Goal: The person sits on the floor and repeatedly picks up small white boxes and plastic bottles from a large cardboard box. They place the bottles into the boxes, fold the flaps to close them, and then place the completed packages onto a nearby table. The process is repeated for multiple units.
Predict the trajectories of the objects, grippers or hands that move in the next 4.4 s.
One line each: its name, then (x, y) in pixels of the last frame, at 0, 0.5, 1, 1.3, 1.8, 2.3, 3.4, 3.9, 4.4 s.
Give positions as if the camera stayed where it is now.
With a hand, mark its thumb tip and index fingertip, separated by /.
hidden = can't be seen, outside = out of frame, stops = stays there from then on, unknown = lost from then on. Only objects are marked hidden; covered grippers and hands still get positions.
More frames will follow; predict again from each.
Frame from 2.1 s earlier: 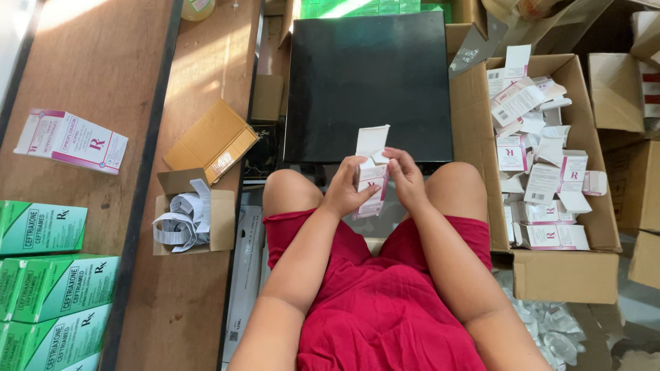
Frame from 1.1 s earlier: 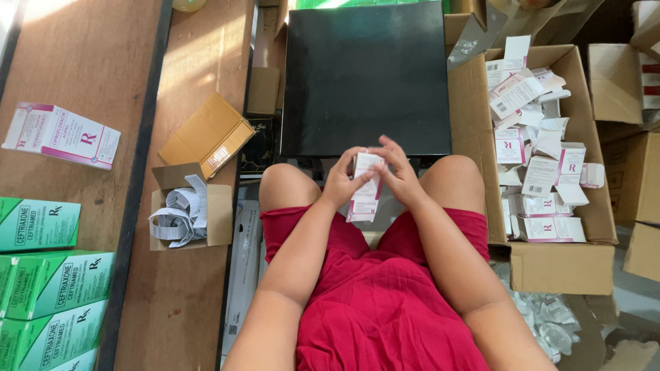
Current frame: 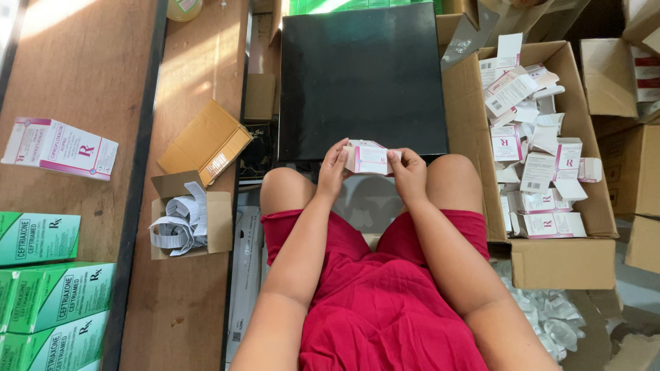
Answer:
white and pink medicine box: (369, 159) (365, 155) (368, 171) (356, 153) (351, 143) (358, 124) (352, 110) stops
clear plastic bottle: hidden hidden hidden hidden hidden (543, 333) (323, 165) (333, 163) (335, 162)
white paper label: hidden hidden hidden hidden hidden hidden hidden (157, 217) (213, 175)
left hand: (344, 151)/(347, 140) (346, 153)/(347, 144) (365, 186)/(354, 150) (349, 163)/(336, 144) (343, 150)/(330, 135) (350, 132)/(326, 115) (318, 158)/(318, 142) (178, 211)/(156, 215) (223, 186)/(218, 192)
right hand: (390, 151)/(385, 153) (375, 166)/(371, 147) (381, 166)/(382, 151) (473, 181)/(486, 159) (514, 309)/(533, 320) (524, 319)/(544, 325) (331, 189)/(323, 157) (329, 180)/(336, 150) (334, 180)/(336, 148)

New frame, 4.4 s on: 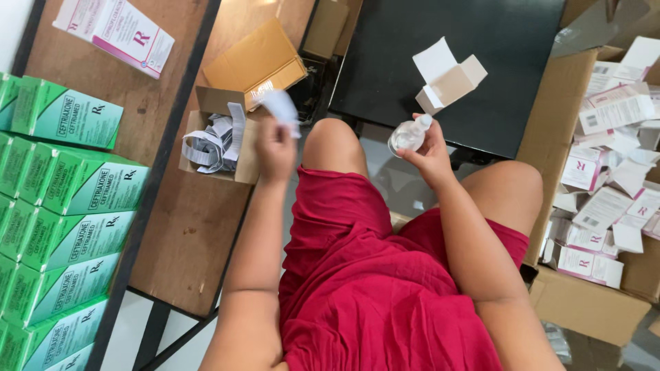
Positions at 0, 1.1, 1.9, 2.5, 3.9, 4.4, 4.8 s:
white and pink medicine box: (449, 85) (449, 85) (449, 85) (449, 85) (447, 92) (452, 97) (450, 99)
clear plastic bottle: (409, 136) (428, 125) (415, 157) (520, 91) (454, 104) (455, 106) (453, 99)
white paper label: (280, 109) (445, 141) (413, 166) hidden hidden hidden hidden
left hand: (287, 124)/(280, 129) (400, 138)/(407, 136) (408, 177)/(413, 145) (451, 129)/(427, 74) (438, 121)/(448, 84) (439, 120)/(443, 76) (437, 120)/(440, 74)
right hand: (402, 155)/(417, 120) (421, 141)/(441, 111) (416, 185)/(419, 143) (497, 102)/(529, 76) (467, 112)/(460, 86) (463, 121)/(464, 94) (440, 121)/(467, 83)

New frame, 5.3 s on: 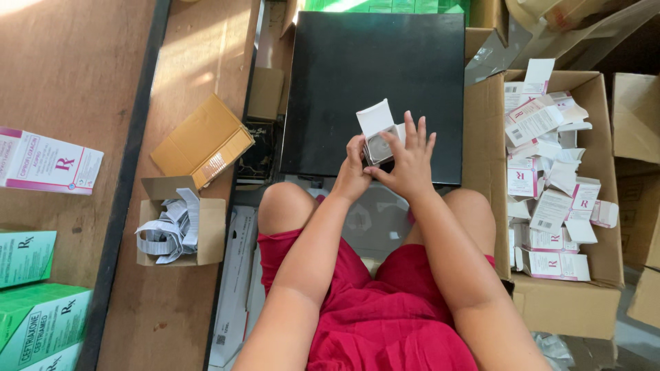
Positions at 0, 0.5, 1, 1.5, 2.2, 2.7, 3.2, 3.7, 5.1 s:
white and pink medicine box: (379, 144) (379, 140) (378, 143) (382, 141) (71, 99) (60, 163) (48, 166) (93, 157) (335, 166)
left hand: (374, 164)/(363, 135) (367, 162)/(375, 140) (382, 165)/(351, 132) (377, 172)/(375, 137) (76, 98)/(12, 66) (58, 165)/outside (90, 167)/outside (138, 168)/(69, 167) (317, 162)/(343, 153)
right hand: (368, 171)/(385, 136) (385, 155)/(399, 128) (383, 153)/(381, 139) (384, 161)/(381, 147) (381, 167)/(387, 143) (373, 171)/(376, 152) (370, 172)/(372, 154) (368, 170)/(368, 154) (346, 199)/(354, 164)

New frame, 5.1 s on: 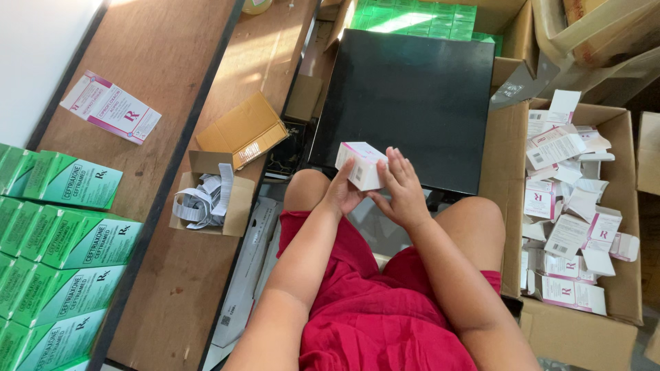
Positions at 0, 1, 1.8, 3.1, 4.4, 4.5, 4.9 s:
white and pink medicine box: (362, 165) (111, 143) (139, 136) hidden hidden hidden hidden
clear plastic bottle: hidden hidden hidden hidden outside outside (466, 203)
left hand: (346, 159)/(370, 156) (141, 147)/(63, 132) (115, 99)/(68, 85) (268, 99)/(264, 82) (515, 281)/(523, 266) (522, 282)/(529, 262) (491, 220)/(481, 196)
right hand: (369, 194)/(380, 161) (371, 207)/(369, 185) (373, 210)/(371, 190) (429, 196)/(435, 175) outside outside (492, 251)/(530, 230)

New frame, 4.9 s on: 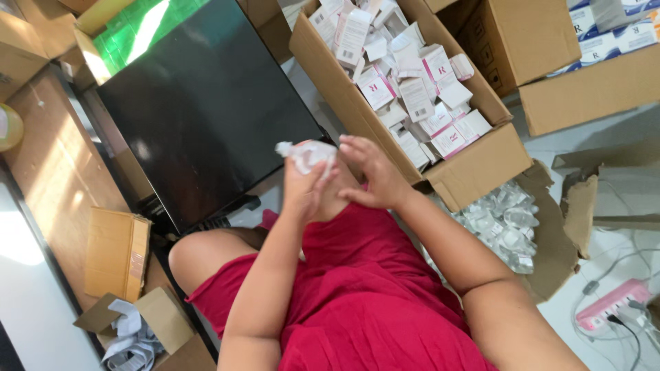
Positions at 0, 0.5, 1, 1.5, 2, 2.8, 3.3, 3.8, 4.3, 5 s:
clear plastic bottle: (309, 157) (211, 168) (219, 165) stops
white and pink medicine box: (416, 100) (416, 100) (426, 98) (356, 53) (226, 173) (228, 172) (229, 169) (232, 174) (231, 177) (236, 161)
left hand: (323, 165)/(307, 147) (233, 169)/(199, 157) (236, 166)/(205, 154) (220, 180)/(182, 168) (240, 203)/(213, 183) (236, 198)/(204, 194) (250, 198)/(221, 192) (246, 204)/(211, 195) (242, 206)/(214, 197) (245, 208)/(236, 214)
right hand: (348, 186)/(353, 148) (417, 113)/(442, 92) (404, 110)/(445, 104) (348, 82)/(381, 48) (244, 182)/(242, 140) (253, 179)/(248, 146) (246, 183)/(247, 143) (251, 156)/(234, 152) (247, 169)/(227, 158) (255, 146)/(246, 136)

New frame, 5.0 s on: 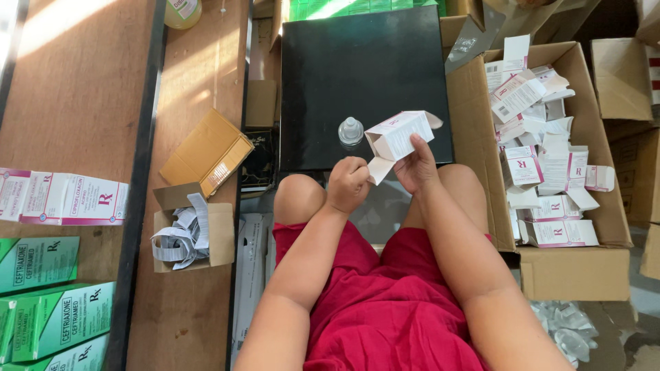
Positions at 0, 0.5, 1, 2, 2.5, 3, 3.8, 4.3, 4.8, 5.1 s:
white and pink medicine box: (399, 136) (395, 141) (376, 152) (382, 151) (368, 142) (384, 173) (335, 143) (348, 145) (347, 145) (360, 150)
left hand: (374, 177)/(367, 177) (388, 190)/(362, 149) (378, 174)/(356, 140) (368, 162)/(367, 151) (384, 181)/(350, 142) (383, 184)/(350, 156) (311, 153)/(349, 143) (340, 157)/(359, 145) (332, 155)/(359, 145) (350, 161)/(372, 155)
right hand: (414, 134)/(403, 122) (375, 169)/(420, 132) (361, 180)/(399, 145) (383, 157)/(394, 137) (380, 163)/(387, 150) (357, 182)/(362, 157) (369, 187)/(366, 170) (363, 181)/(352, 164) (371, 174)/(361, 156) (360, 180)/(357, 162)

